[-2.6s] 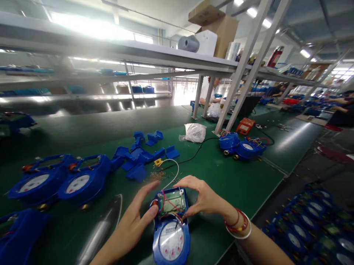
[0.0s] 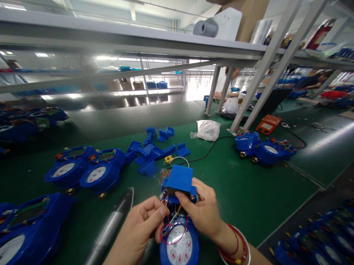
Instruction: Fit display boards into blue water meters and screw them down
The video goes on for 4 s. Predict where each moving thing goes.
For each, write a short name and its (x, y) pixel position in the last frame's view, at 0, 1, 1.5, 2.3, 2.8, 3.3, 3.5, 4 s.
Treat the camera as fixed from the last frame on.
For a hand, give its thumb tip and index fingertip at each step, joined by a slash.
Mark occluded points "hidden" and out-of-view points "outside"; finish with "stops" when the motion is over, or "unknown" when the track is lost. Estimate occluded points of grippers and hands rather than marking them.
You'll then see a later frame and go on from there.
display board in blue plastic holder: (179, 184) (179, 184) (176, 185) (179, 187) (178, 188) (174, 194) (176, 191) (180, 189)
left hand: (169, 203)/(164, 224) (166, 196)/(171, 209) (172, 205)/(169, 209) (168, 201)/(170, 218) (170, 209)/(169, 220) (173, 209)/(169, 214) (169, 211)/(158, 224) (172, 201)/(170, 216)
right hand: (177, 193)/(173, 189) (178, 194)/(173, 187) (176, 194)/(172, 189) (178, 198)/(173, 193) (177, 199)/(173, 196) (180, 205)/(176, 209) (175, 202)/(174, 201) (178, 199)/(175, 193)

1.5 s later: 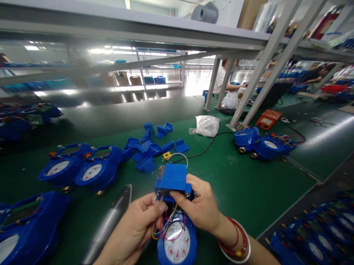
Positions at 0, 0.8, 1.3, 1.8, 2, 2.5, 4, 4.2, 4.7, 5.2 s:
display board in blue plastic holder: (174, 183) (176, 185) (175, 185) (172, 192) (173, 188) (177, 186) (175, 187) (176, 187) (176, 188) (179, 186)
left hand: (169, 203)/(166, 207) (165, 199)/(168, 216) (168, 206)/(166, 217) (170, 207)/(167, 212) (166, 208)/(155, 222) (169, 199)/(167, 214) (169, 204)/(166, 212) (168, 202)/(168, 211) (168, 207)/(163, 230) (173, 210)/(170, 226)
right hand: (173, 192)/(169, 187) (175, 196)/(170, 190) (174, 197)/(170, 193) (177, 203)/(174, 206) (172, 200)/(171, 199) (175, 197)/(172, 191) (176, 197)/(174, 197) (177, 199)/(175, 198) (176, 197)/(177, 201) (180, 193)/(178, 195)

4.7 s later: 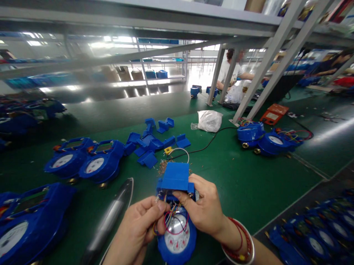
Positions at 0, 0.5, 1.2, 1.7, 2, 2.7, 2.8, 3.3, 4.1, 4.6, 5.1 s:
left hand: (167, 200)/(163, 222) (173, 203)/(170, 218) (172, 204)/(168, 219) (174, 206)/(167, 223) (173, 205)/(165, 225) (174, 206)/(168, 225) (173, 206)/(168, 226) (172, 208)/(165, 228) (173, 209)/(170, 215) (173, 215)/(167, 218) (171, 208)/(164, 222)
right hand: (175, 191)/(176, 194) (179, 187)/(177, 189) (178, 186)/(175, 184) (178, 190)/(177, 192) (178, 188)/(176, 188) (178, 191)/(178, 195) (180, 190)/(178, 192) (181, 194)/(178, 195) (180, 195)/(179, 198) (180, 192)/(179, 197) (179, 191)/(177, 189)

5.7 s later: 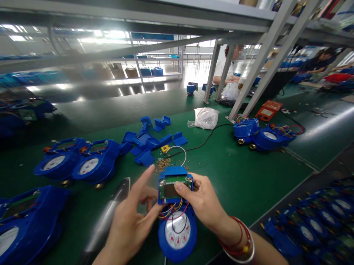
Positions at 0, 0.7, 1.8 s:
display board in blue plastic holder: (175, 186) (165, 179) (176, 194)
left hand: (162, 199)/(151, 168) (150, 191)/(155, 187) (160, 205)/(163, 207)
right hand: (175, 185)/(168, 181) (168, 196)/(165, 162) (182, 181)/(175, 176)

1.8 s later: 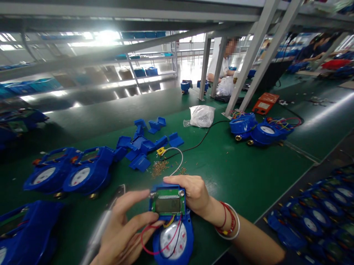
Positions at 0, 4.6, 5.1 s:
blue water meter with white dial: (173, 230) (164, 236) (164, 236)
display board in blue plastic holder: (168, 202) (154, 209) (156, 207)
right hand: (173, 188)/(166, 182) (161, 205)/(154, 197) (163, 203)/(156, 196)

